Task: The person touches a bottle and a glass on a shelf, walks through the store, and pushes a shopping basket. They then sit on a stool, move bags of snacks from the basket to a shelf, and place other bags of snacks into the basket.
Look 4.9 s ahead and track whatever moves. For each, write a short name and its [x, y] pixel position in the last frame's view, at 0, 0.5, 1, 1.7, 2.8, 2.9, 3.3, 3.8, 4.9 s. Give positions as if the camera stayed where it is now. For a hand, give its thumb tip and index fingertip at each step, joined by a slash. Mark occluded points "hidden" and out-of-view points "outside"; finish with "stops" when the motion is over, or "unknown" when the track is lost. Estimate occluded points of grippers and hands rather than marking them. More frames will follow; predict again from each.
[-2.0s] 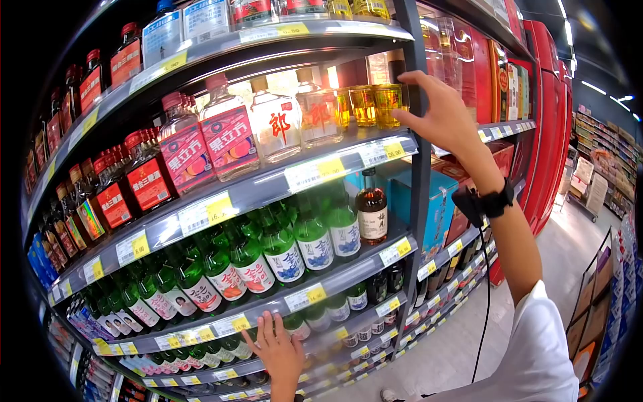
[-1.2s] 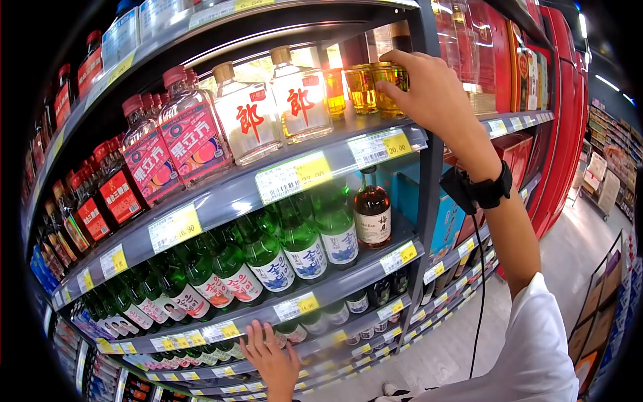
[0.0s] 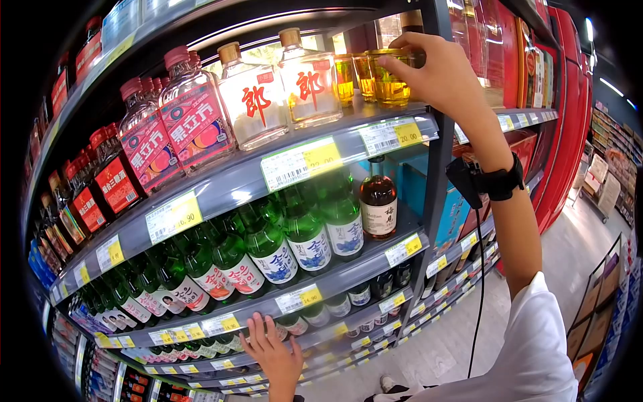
small glass of amber liquor: [391, 77] [388, 77] [382, 78] [374, 80] [360, 81] [359, 81] [362, 79] stops
right hand: [384, 58]/[399, 41] [378, 67]/[396, 47] [372, 70]/[392, 45] [365, 70]/[384, 48] [373, 74]/[366, 45] [374, 79]/[363, 47] [360, 86]/[363, 45] [367, 84]/[370, 48] [396, 284]/[401, 282]

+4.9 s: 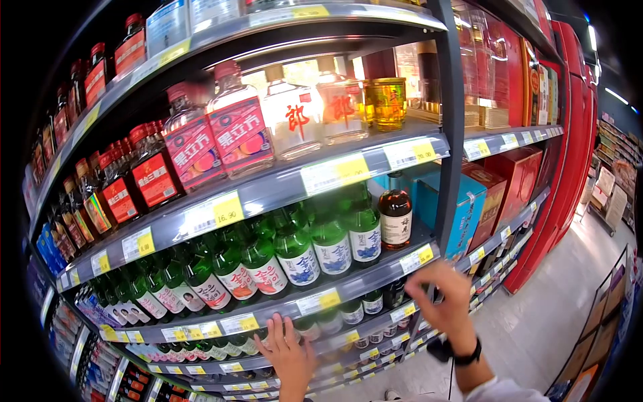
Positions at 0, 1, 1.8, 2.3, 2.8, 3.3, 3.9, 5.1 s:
left hand: [305, 342]/[285, 318] outside outside outside outside outside outside outside
right hand: [412, 283]/[416, 280] outside outside outside outside outside outside outside

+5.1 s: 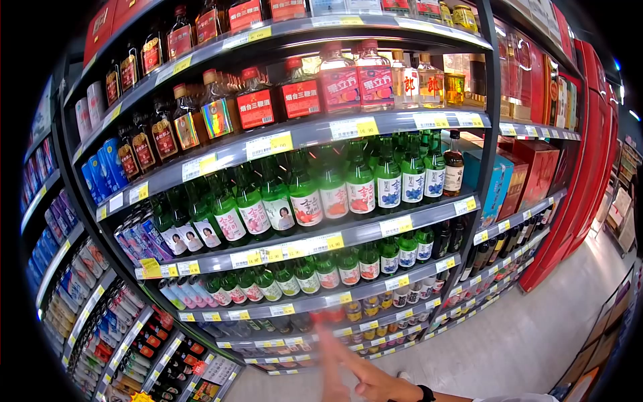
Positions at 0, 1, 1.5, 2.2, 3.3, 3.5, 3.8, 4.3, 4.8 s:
left hand: [347, 392]/[322, 332] [371, 369]/[377, 354] [368, 376]/[364, 371] [371, 386]/[374, 374] [362, 378]/[359, 371] [368, 388]/[367, 379] [349, 400]/[343, 393] outside unknown
right hand: [362, 391]/[333, 331] [364, 366]/[362, 355] [363, 375]/[356, 365] [361, 378]/[361, 368] [361, 373]/[354, 365] [361, 381]/[362, 375] [345, 394]/[346, 390] outside outside

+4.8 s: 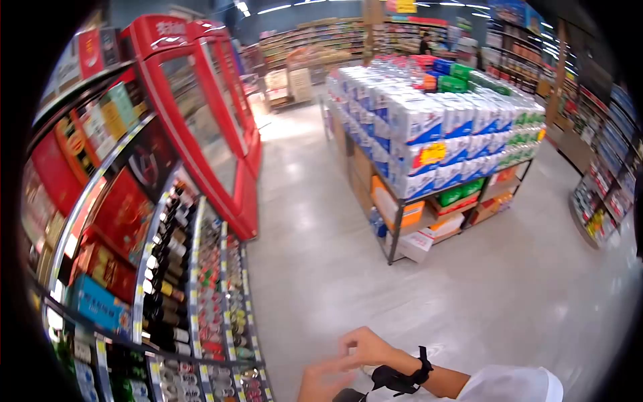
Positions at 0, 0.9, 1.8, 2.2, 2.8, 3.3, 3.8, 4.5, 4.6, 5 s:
left hand: [353, 371]/[349, 363] [263, 281]/[267, 272] unknown
right hand: [336, 363]/[345, 358] [260, 269]/[264, 270] unknown

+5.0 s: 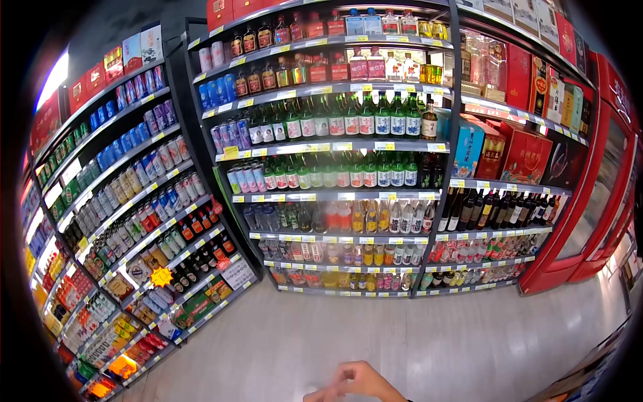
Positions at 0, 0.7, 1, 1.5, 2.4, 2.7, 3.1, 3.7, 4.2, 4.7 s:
left hand: [337, 389]/[342, 389] [322, 306]/[318, 303] [312, 291]/[316, 289] [310, 283]/[304, 284] [361, 242]/[360, 242] [371, 235]/[370, 237] [382, 227]/[386, 232] [387, 232]/[387, 233] [384, 242]/[387, 245] [382, 242]/[383, 244]
right hand: [336, 386]/[334, 382] [317, 297]/[313, 291] [308, 282]/[312, 280] [306, 273]/[302, 267] [358, 237]/[356, 234] [371, 229]/[369, 228] [382, 231]/[382, 229] [386, 232]/[383, 229] [384, 242]/[386, 240] [383, 239]/[382, 235]

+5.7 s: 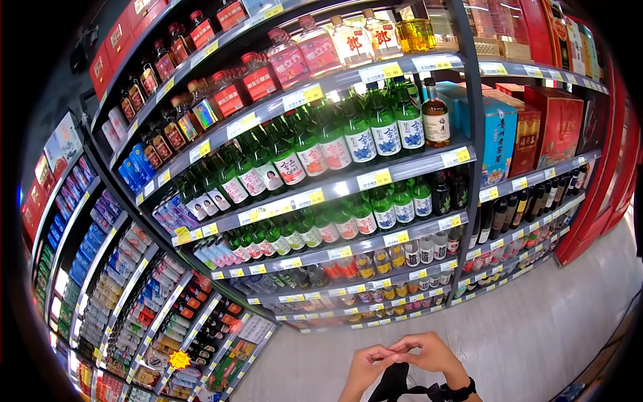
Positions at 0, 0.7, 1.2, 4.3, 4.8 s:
left hand: [396, 353]/[397, 353] [455, 320]/[450, 319] [519, 280]/[515, 287] unknown
right hand: [398, 356]/[393, 346] [458, 317]/[459, 308] [523, 283]/[523, 279] unknown

